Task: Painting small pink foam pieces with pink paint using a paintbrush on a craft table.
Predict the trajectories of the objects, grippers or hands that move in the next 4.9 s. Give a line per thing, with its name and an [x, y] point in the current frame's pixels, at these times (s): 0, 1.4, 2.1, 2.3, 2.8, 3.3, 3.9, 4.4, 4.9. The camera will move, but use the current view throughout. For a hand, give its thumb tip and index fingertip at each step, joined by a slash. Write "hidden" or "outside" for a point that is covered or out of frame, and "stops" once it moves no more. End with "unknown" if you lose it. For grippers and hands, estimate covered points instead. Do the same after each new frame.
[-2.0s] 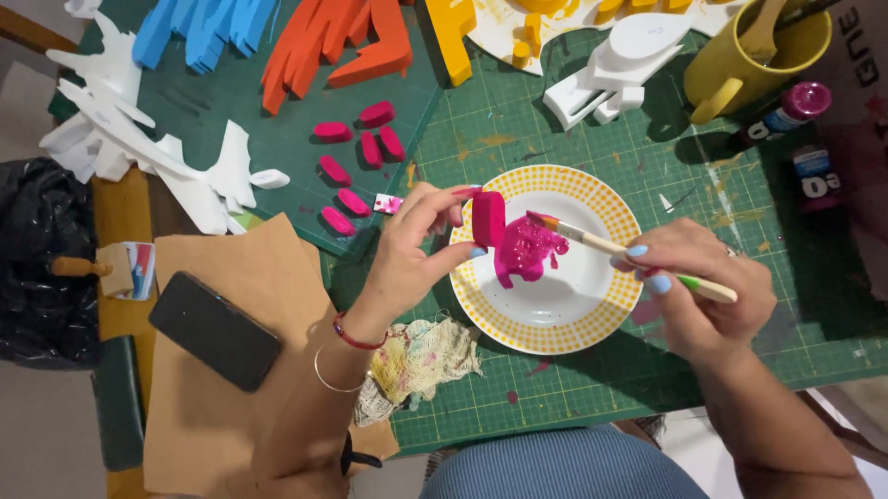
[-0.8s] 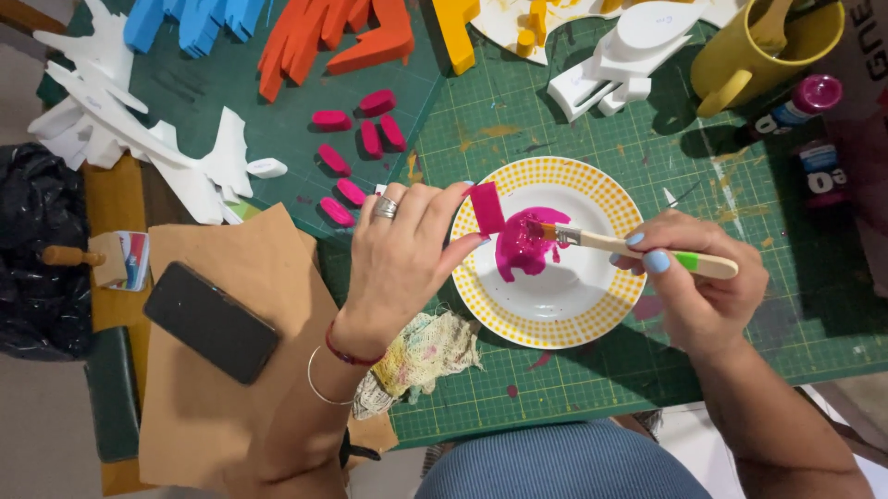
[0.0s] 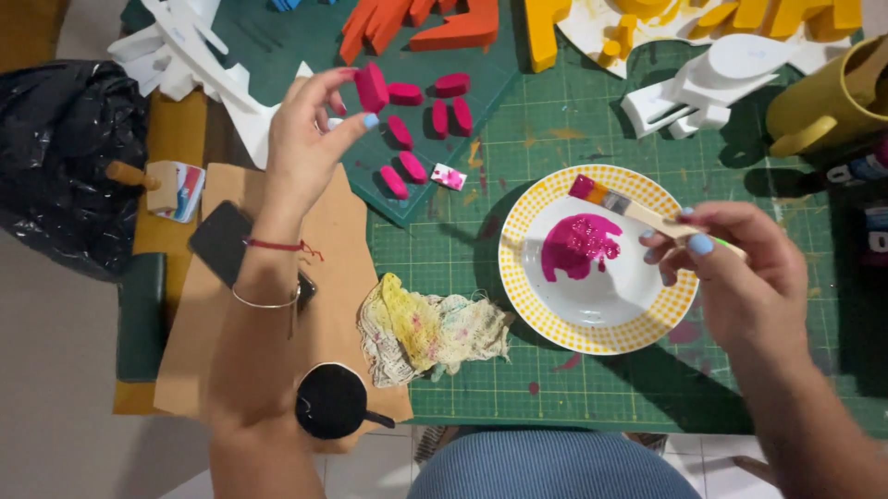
wooden-handled flat paintbrush: [658, 220] [392, 70] [480, 85] [478, 88] [478, 90] [548, 55] [644, 187] [640, 196] [697, 197]
pink oval foam piece: [370, 87] [383, 96] [481, 104] stops
pink oval foam piece: [394, 182] [394, 182] [394, 182] [394, 182] [394, 182] [394, 182] [392, 181] [418, 167] [556, 182]
left hand: [370, 118]/[355, 76] [374, 140]/[359, 134] [364, 170]/[357, 122] [366, 177]/[362, 129] [364, 182]/[365, 143] [399, 206]/[362, 160] [397, 200]/[373, 170] [420, 189]/[415, 148] [549, 206]/[555, 152]
right hand: [694, 243]/[687, 221] [395, 109]/[391, 57] [482, 114]/[484, 78] [476, 116]/[479, 80] [476, 118]/[475, 75] [548, 95]/[539, 43] [645, 219]/[647, 181] [656, 212]/[645, 190] [729, 237]/[710, 210]

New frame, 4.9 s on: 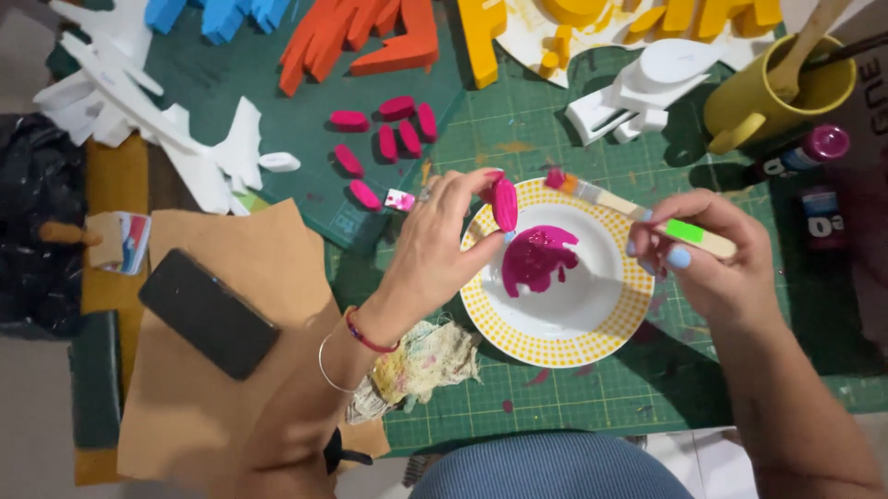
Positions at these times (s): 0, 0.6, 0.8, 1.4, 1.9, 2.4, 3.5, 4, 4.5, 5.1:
wooden-handled flat paintbrush: [638, 212] [627, 256] [620, 248] [633, 246] [614, 253] [615, 261] [608, 238] [651, 199] [633, 214] [593, 280]
pink oval foam piece: [505, 204] [516, 222] [522, 235] [521, 235] [521, 232] [515, 221] [513, 221] [508, 217] [519, 238] [517, 234]
left hand: [498, 231]/[497, 177] [503, 252]/[514, 198] [511, 260]/[518, 209] [509, 257]/[520, 209] [511, 253]/[519, 205] [498, 246]/[509, 196] [494, 245]/[510, 200] [505, 248]/[517, 198] [523, 274]/[537, 226] [516, 269]/[520, 210]
right hand: [671, 251]/[652, 224] [638, 278]/[629, 267] [636, 258]/[627, 253] [645, 253]/[640, 252] [623, 263]/[615, 260] [623, 274]/[615, 268] [614, 248]/[609, 244] [697, 195]/[662, 191] [672, 209]/[638, 203] [603, 307]/[586, 287]

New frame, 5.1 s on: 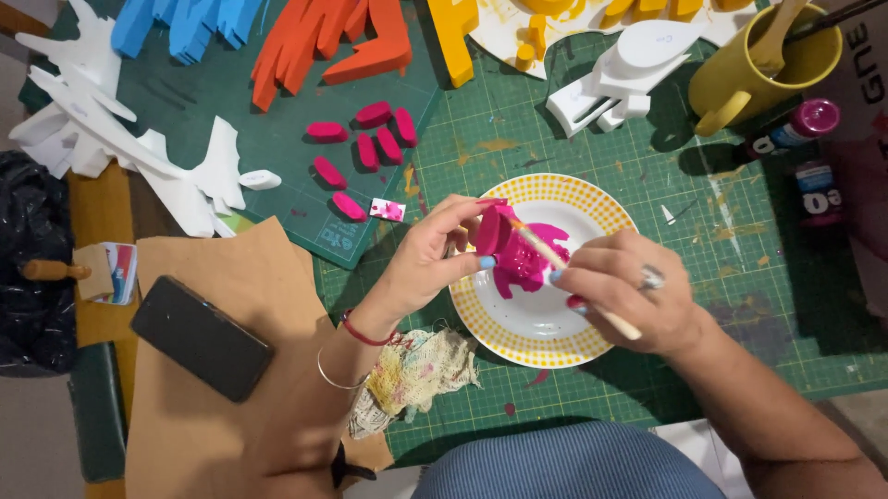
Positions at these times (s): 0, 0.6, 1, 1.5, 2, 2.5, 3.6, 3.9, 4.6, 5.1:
wooden-handled flat paintbrush: [569, 273] [580, 274] [571, 274] [567, 292] [605, 275] [583, 269] [596, 252] [584, 251] [555, 220] [552, 222]
pink oval foam piece: [493, 230] [495, 237] [491, 230] [487, 227] [484, 228] [484, 230] [475, 237] [479, 229] [483, 226] [510, 246]
left hand: [496, 266]/[495, 205] [495, 269]/[500, 213] [497, 266]/[495, 207] [494, 260]/[484, 209] [494, 262]/[483, 222] [495, 258]/[482, 229] [484, 270]/[477, 223] [493, 265]/[478, 219] [500, 257]/[478, 213] [524, 279]/[501, 238]
right hand: [580, 300]/[563, 281] [590, 306]/[571, 284] [582, 301]/[563, 282] [583, 319]/[558, 304] [614, 291]/[593, 278] [584, 291]/[578, 277] [605, 259]/[591, 252] [593, 264]/[583, 252] [545, 260]/[542, 245] [531, 265]/[541, 252]

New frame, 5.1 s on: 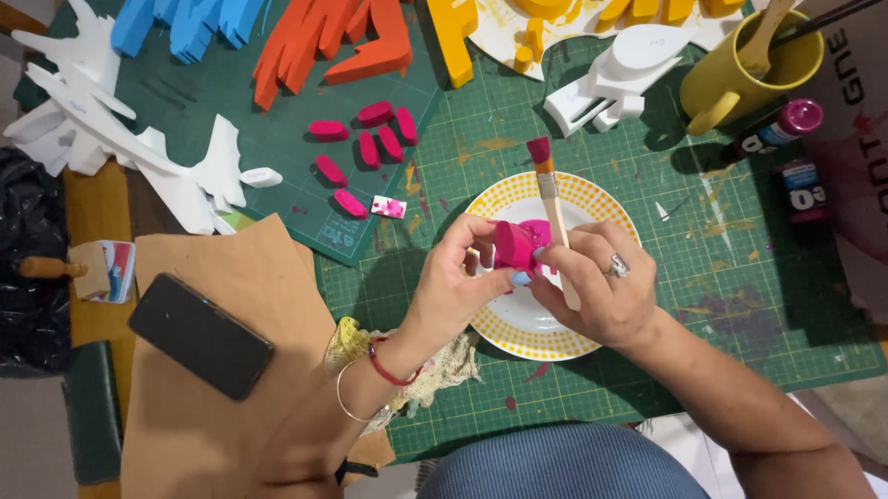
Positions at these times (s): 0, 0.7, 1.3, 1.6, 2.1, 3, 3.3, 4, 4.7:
wooden-handled flat paintbrush: [555, 222] [559, 202] [632, 220] [605, 232] [612, 221] [593, 249] [576, 256] [601, 231] [571, 253]
pink oval foam piece: [513, 245] [538, 238] [487, 235] [491, 235] [490, 219] [480, 202] [484, 208] [490, 215] [491, 209]
left hand: [528, 278]/[504, 238] [505, 247]/[522, 249] [460, 241]/[488, 239] [464, 244]/[492, 242] [465, 233]/[486, 226] [456, 222]/[478, 232] [461, 230]/[486, 235] [462, 235]/[493, 241] [467, 232]/[491, 243]
right hand: [534, 263]/[545, 250] [558, 247]/[559, 219] [709, 201]/[661, 225] [660, 206]/[620, 237] [663, 204]/[627, 227] [596, 270]/[577, 258] [577, 278]/[562, 268] [614, 242]/[600, 246] [581, 273]/[567, 265]

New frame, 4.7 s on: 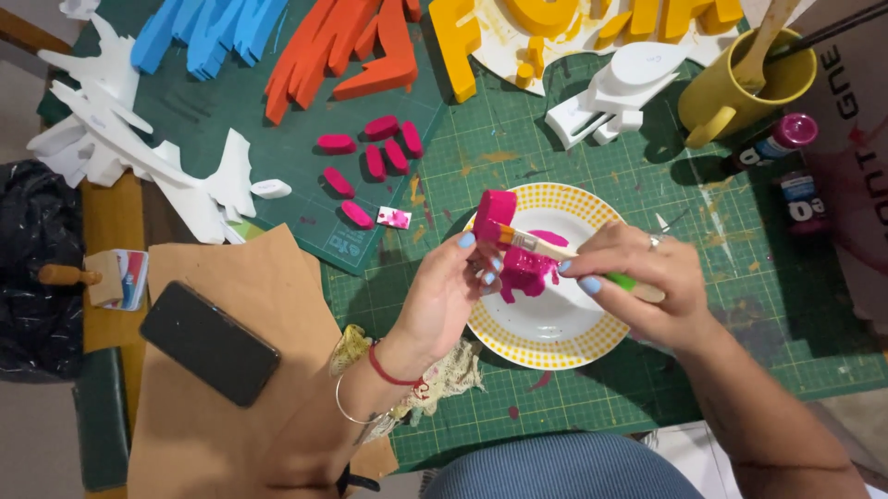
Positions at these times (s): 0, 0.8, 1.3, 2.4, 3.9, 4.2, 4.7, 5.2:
wooden-handled flat paintbrush: [572, 261] [593, 265] [613, 213] [631, 217] [588, 262] [627, 226] [570, 268] [617, 261]
left hand: [471, 240]/[494, 251] [474, 236]/[497, 248] [470, 229]/[497, 233] [475, 229]/[498, 229] [470, 233]/[495, 249] [469, 232]/[497, 249] [470, 235]/[482, 234] [476, 233]/[472, 244]
right hand: [582, 280]/[568, 272] [604, 278]/[592, 278] [636, 222]/[620, 219] [657, 232]/[646, 225] [612, 278]/[589, 268] [650, 241]/[630, 226] [581, 292]/[567, 280] [641, 278]/[617, 268]

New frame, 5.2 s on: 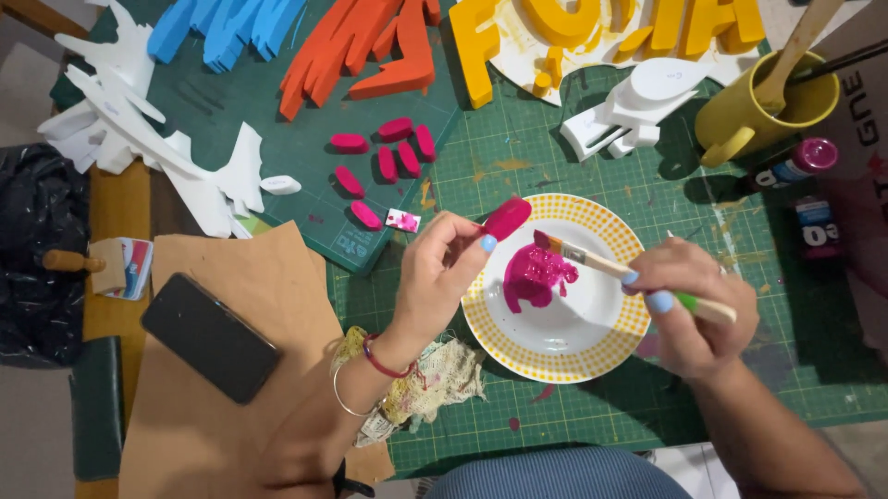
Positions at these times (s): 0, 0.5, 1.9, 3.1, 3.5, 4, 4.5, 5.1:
wooden-handled flat paintbrush: [633, 276] [654, 233] [560, 225] [548, 236] [558, 228] [574, 271] [556, 284] [565, 268]
pink oval foam piece: [505, 219] [514, 229] [550, 261] [541, 267] [528, 259] [477, 209] [479, 212] [491, 223]
left hand: [488, 241]/[483, 251] [482, 258]/[483, 246] [525, 282]/[523, 267] [528, 289]/[524, 259] [517, 280]/[517, 256] [463, 223]/[483, 224] [465, 226]/[484, 222] [472, 234]/[493, 239]
right hand: [656, 295]/[632, 283] [689, 237]/[665, 231] [550, 284]/[552, 254] [539, 295]/[546, 267] [553, 290]/[552, 257] [608, 319]/[582, 281] [586, 335]/[564, 295] [593, 298]/[576, 285]

